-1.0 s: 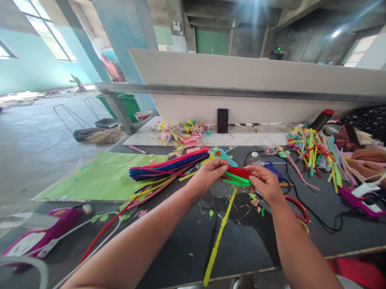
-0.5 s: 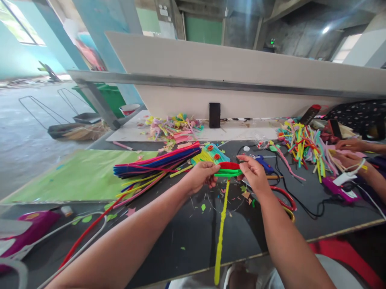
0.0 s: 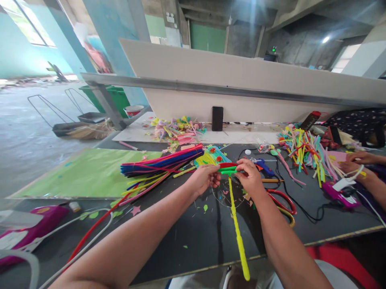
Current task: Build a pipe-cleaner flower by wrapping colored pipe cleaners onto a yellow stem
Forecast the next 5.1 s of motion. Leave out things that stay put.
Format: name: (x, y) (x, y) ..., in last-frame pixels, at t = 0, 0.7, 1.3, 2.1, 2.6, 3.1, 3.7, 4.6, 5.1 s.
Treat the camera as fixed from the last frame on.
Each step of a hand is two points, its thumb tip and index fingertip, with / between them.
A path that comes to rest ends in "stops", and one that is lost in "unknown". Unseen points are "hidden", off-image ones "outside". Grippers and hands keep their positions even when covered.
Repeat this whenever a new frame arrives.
left hand: (221, 166)/(220, 172) (219, 167)/(221, 173) (219, 168)/(221, 172) (217, 165)/(221, 172) (220, 169)/(218, 171) (221, 167)/(218, 171) (223, 168)/(220, 171) (222, 171)/(225, 174) (224, 178)/(224, 177)
right hand: (236, 172)/(236, 172) (237, 171)/(237, 169) (239, 167)/(238, 165) (242, 168)/(241, 165) (239, 169)/(236, 165) (237, 169)/(238, 168) (237, 167)/(237, 168) (232, 172)/(230, 173) (233, 172)/(231, 173)

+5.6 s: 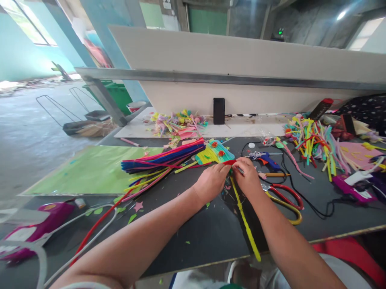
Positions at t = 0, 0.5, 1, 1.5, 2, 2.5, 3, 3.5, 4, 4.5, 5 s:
left hand: (226, 174)/(228, 173) (227, 173)/(227, 173) (230, 175)/(231, 171) (224, 174)/(227, 171) (226, 172)/(229, 169) (227, 175)/(226, 174) (225, 167)/(227, 162) (228, 173)/(230, 170) (229, 175)/(228, 174) (228, 176)/(229, 173) (228, 173)/(225, 173)
right hand: (234, 167)/(231, 168) (240, 161)/(236, 160) (236, 162)/(236, 165) (233, 171)/(234, 164) (233, 173)/(237, 168) (231, 176)/(230, 168) (236, 169)/(236, 162) (233, 168)/(236, 162) (231, 171)/(233, 166) stops

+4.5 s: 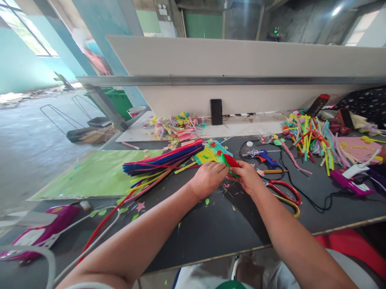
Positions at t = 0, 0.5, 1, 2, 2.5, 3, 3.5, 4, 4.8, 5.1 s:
red and green pipe-cleaner flower with yellow stem: (227, 164) (226, 163) (225, 162) (242, 159) (229, 168) (228, 171) (226, 168) (223, 167) stops
left hand: (226, 175)/(226, 172) (225, 171)/(223, 172) (222, 165)/(220, 171) (220, 156)/(219, 161) (223, 163)/(226, 163) (227, 171)/(230, 168) (226, 169)/(228, 167) (223, 167)/(224, 165) (222, 167)/(221, 162) (218, 169)/(220, 166)
right hand: (228, 169)/(229, 166) (226, 167)/(228, 165) (227, 167)/(227, 164) (248, 158)/(246, 151) (233, 166)/(234, 155) (230, 171)/(231, 157) (231, 166)/(232, 153) (227, 170)/(233, 151) (228, 170)/(227, 176) (227, 170)/(227, 175)

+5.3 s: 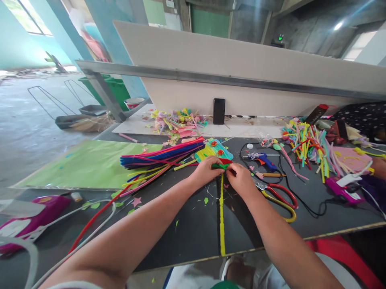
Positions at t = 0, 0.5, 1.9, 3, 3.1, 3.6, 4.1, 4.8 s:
red and green pipe-cleaner flower with yellow stem: (224, 167) (223, 170) (221, 173) (222, 176) (221, 177) (222, 175) (225, 179) (227, 167)
left hand: (224, 170)/(223, 168) (221, 168)/(223, 168) (220, 160)/(224, 172) (225, 174)/(227, 176) (225, 173)/(226, 175) (225, 172)/(227, 173) (227, 182)/(228, 180) (226, 169)/(227, 163)

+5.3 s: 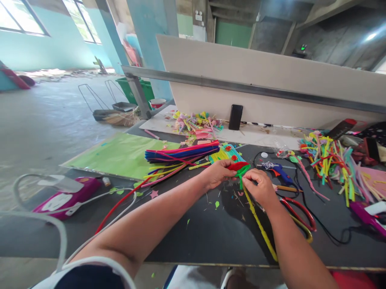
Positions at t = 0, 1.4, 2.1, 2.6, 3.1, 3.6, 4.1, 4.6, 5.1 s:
red and green pipe-cleaner flower with yellow stem: (241, 172) (241, 178) (242, 175) (243, 177) (243, 177) (242, 176) (244, 178) (243, 180) (243, 182)
left hand: (241, 174)/(240, 167) (239, 184)/(236, 181) (237, 180)/(241, 173) (240, 180)/(242, 174) (238, 181)/(239, 179) (237, 181)/(239, 178) (243, 176)/(241, 181) (243, 176)/(240, 182) (246, 184)/(243, 185)
right hand: (244, 178)/(245, 184) (248, 174)/(246, 169) (246, 174)/(247, 172) (244, 183)/(244, 174) (244, 182)/(247, 178) (243, 185)/(242, 184) (244, 186)/(241, 186) (246, 184)/(247, 185) (244, 187)/(246, 187)

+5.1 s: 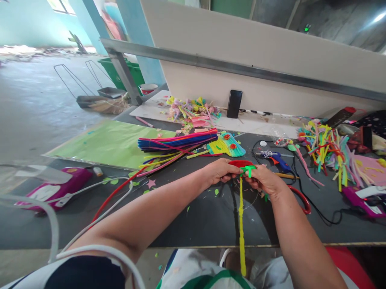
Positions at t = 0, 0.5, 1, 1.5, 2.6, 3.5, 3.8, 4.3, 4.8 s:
red and green pipe-cleaner flower with yellow stem: (242, 169) (241, 167) (241, 168) (242, 168) (241, 166) (249, 162) (248, 163) stops
left hand: (246, 172)/(242, 173) (243, 170)/(240, 171) (243, 170)/(242, 170) (245, 169)/(242, 170) (245, 166)/(244, 169) (241, 170)/(245, 162) (242, 171)/(243, 167) (241, 164)/(243, 166) (242, 165)/(243, 164)
right hand: (244, 174)/(246, 175) (250, 167)/(246, 164) (247, 171)/(248, 166) (244, 166)/(248, 161) (242, 171)/(241, 167) (249, 166)/(250, 165) (247, 167)/(249, 165) (242, 169)/(244, 169) (244, 167)/(245, 166)

